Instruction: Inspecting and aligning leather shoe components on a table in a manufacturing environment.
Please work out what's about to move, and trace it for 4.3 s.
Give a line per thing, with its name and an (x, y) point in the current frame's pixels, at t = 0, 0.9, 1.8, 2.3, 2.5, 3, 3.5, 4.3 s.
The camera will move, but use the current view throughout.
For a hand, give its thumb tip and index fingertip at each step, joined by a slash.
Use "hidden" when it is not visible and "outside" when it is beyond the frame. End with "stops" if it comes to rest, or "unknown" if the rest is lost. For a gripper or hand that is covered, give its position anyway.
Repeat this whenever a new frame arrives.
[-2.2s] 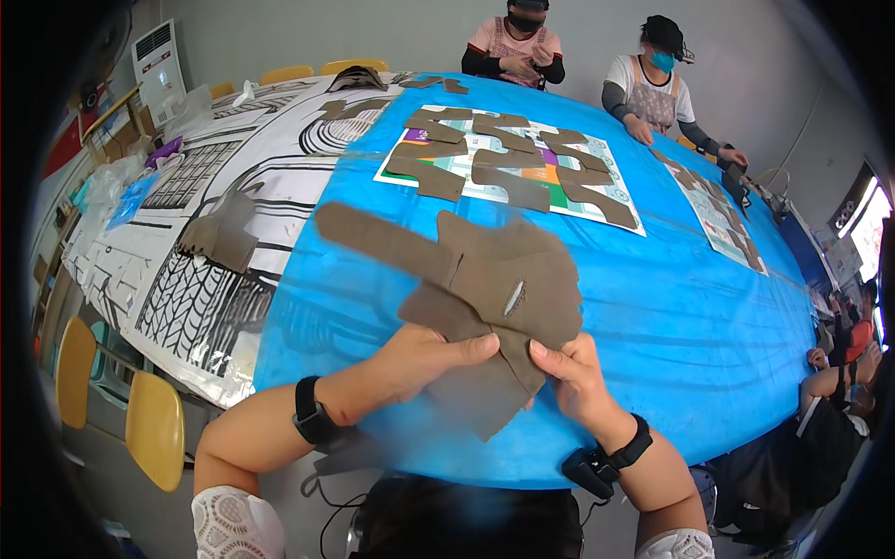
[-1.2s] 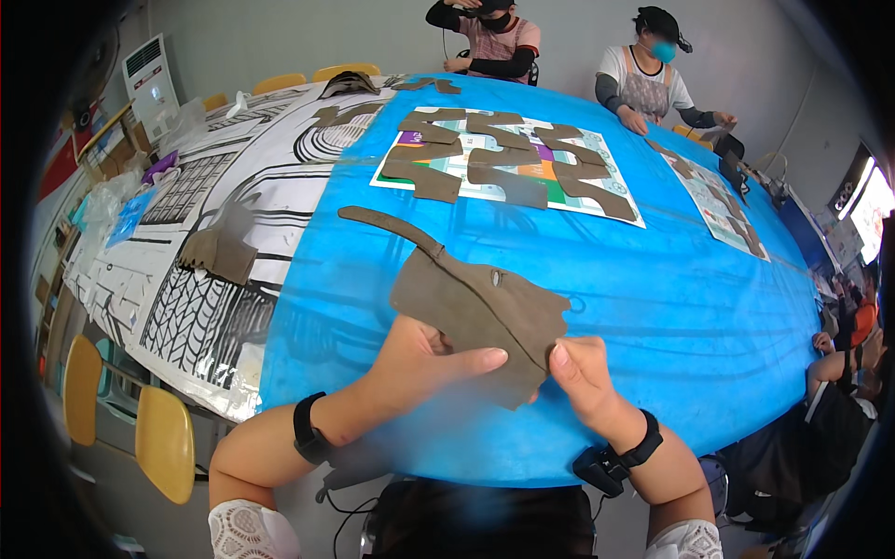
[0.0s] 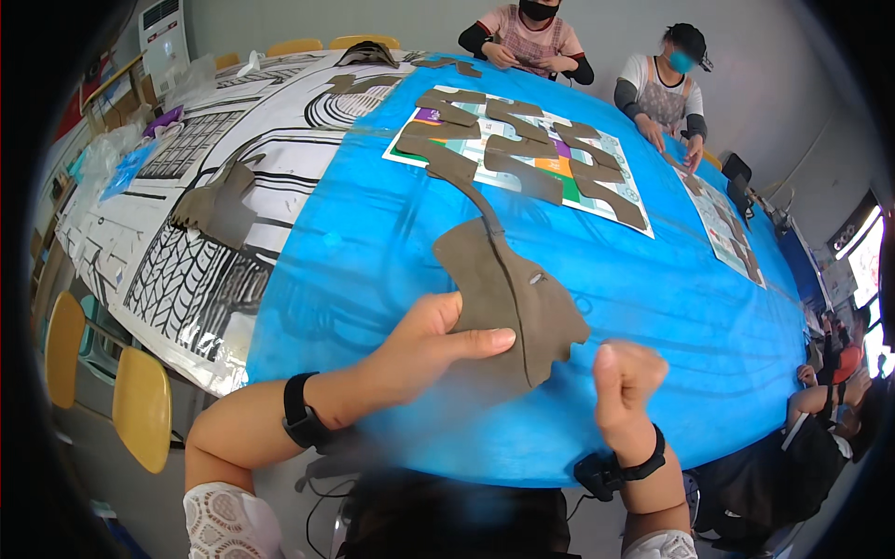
brown leather shoe piece with strap: (509, 299) (526, 337) (521, 330) (533, 370) (538, 357) (562, 307) (531, 320) (525, 316)
left hand: (511, 339)/(526, 312) (511, 408)/(530, 385) (526, 390)/(531, 375) (505, 404)/(526, 374) (500, 317)/(500, 305) (495, 294)/(516, 303) (499, 327)/(505, 289) (502, 357)/(506, 319)
right hand: (589, 360)/(593, 385) (528, 412)/(544, 303) (522, 403)/(532, 305) (579, 347)/(538, 309) (593, 330)/(556, 294) (596, 316)/(582, 274) (599, 330)/(549, 310) (577, 315)/(551, 300)

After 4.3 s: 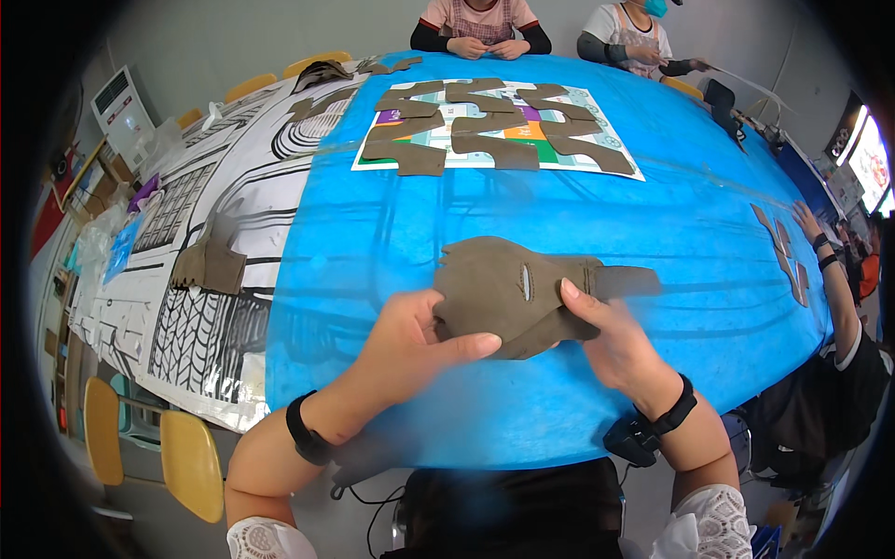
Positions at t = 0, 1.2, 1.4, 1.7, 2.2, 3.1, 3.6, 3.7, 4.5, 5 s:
brown leather shoe piece with strap: (512, 295) (509, 304) (506, 323) (518, 313) (530, 329) (490, 259) (490, 241) (487, 244) (341, 197) (210, 246)
left hand: (493, 343)/(494, 302) (494, 372)/(491, 312) (499, 385)/(493, 318) (488, 391)/(493, 326) (450, 339)/(501, 291) (363, 231)/(418, 215) (459, 297)/(436, 220) (456, 289)/(436, 220) (286, 187)/(280, 166) (181, 250)/(174, 255)
right hand: (564, 283)/(540, 272) (531, 350)/(521, 299) (538, 349)/(515, 304) (566, 340)/(536, 284) (593, 366)/(559, 282) (558, 305)/(519, 262) (551, 290)/(531, 264) (546, 298)/(530, 273) (530, 316)/(513, 295) (530, 327)/(515, 321)

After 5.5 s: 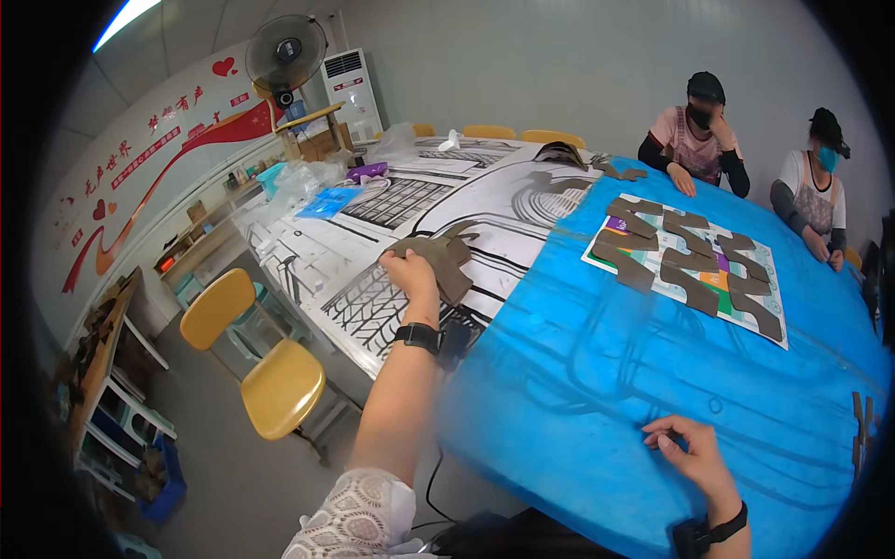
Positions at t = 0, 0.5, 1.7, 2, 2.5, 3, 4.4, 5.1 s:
brown leather shoe piece with strap: (432, 261) (438, 259) (434, 236) (529, 224) hidden hidden hidden hidden
stack of brown leather shoe pieces: (452, 282) (452, 278) (430, 250) (530, 238) (684, 363) (688, 386) (666, 411) (680, 420)
left hand: (410, 252)/(393, 252) (426, 254)/(387, 255) (400, 242)/(410, 239) (491, 219)/(508, 204) (643, 396)/(661, 370) (642, 405)/(637, 319) (649, 420)/(641, 367) (633, 408)/(624, 400)

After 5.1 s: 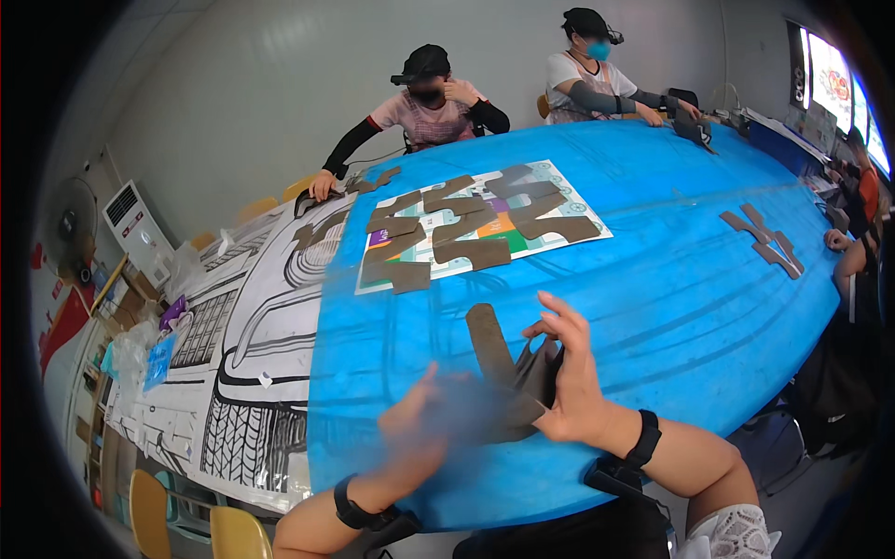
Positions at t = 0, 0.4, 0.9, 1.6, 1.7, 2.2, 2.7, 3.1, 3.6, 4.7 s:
stack of brown leather shoe pieces: (515, 391) (500, 395) (501, 392) (503, 394) (502, 390) (491, 382) (491, 390) (489, 400) (514, 372) (256, 361)
left hand: (463, 407)/(447, 408) (444, 400)/(436, 399) (498, 423)/(448, 353) (492, 418)/(408, 355) (492, 418)/(414, 353) (492, 398)/(439, 345) (450, 344)/(477, 360) (426, 330)/(455, 350) (501, 424)/(470, 352) (229, 381)/(232, 364)
right hand: (510, 403)/(545, 314) (509, 408)/(521, 331) (508, 410)/(527, 320) (502, 412)/(526, 332) (503, 408)/(524, 335) (493, 387)/(516, 323) (501, 370)/(510, 317) (509, 353)/(499, 362) (535, 330)/(505, 342) (508, 385)/(498, 402)

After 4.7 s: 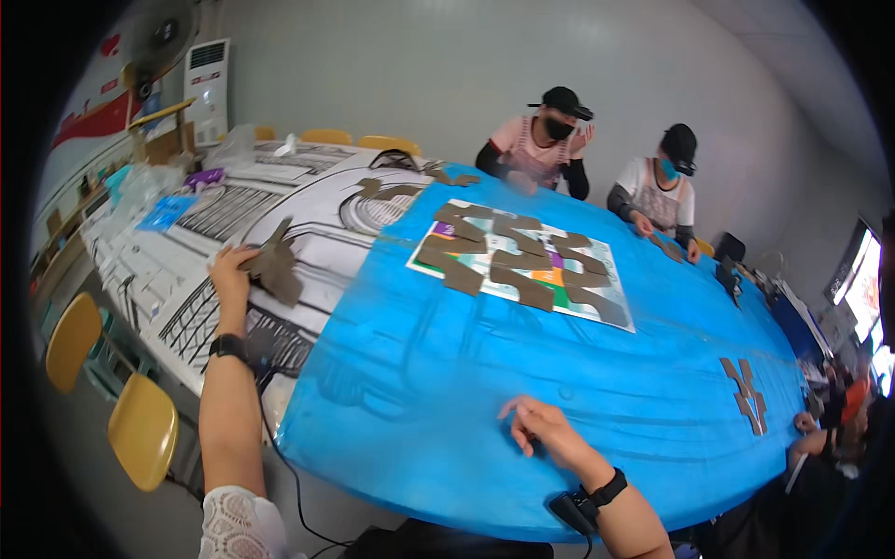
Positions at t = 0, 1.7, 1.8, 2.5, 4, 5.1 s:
left hand: (237, 267)/(251, 254) (268, 275)/(284, 246) (268, 275)/(284, 246) (240, 263)/(238, 232) (274, 255)/(267, 254) (432, 544)/(437, 540)
right hand: (521, 405)/(501, 416) (512, 418)/(502, 425) (512, 418)/(502, 425) (518, 422)/(507, 427) (515, 421)/(505, 426) (524, 518)/(515, 476)

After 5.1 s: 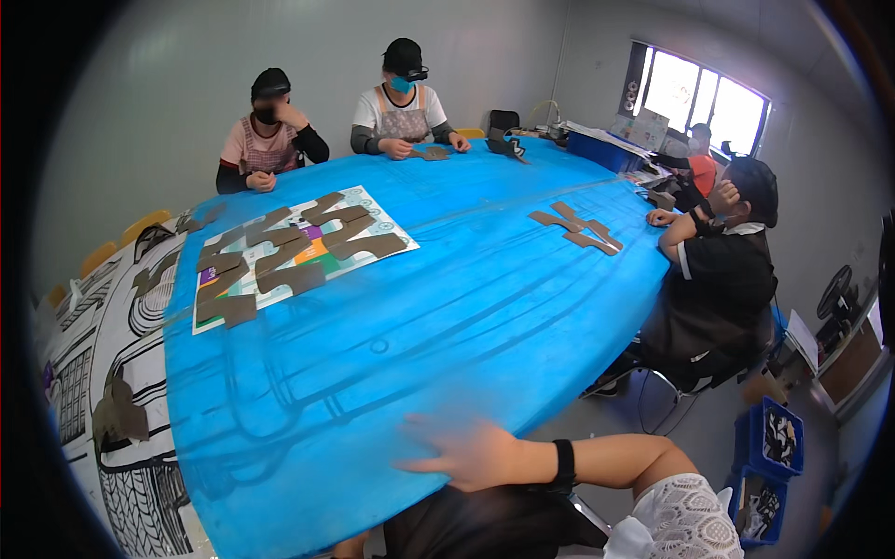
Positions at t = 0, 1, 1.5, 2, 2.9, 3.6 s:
left hand: (417, 548)/(420, 540) (427, 470)/(428, 456) (391, 479)/(389, 462) (392, 539)/(389, 531) outside outside
right hand: (445, 479)/(394, 457) (441, 476)/(389, 437) (442, 484)/(391, 438) (619, 512)/(601, 507) (636, 396)/(609, 404) (746, 314)/(739, 307)

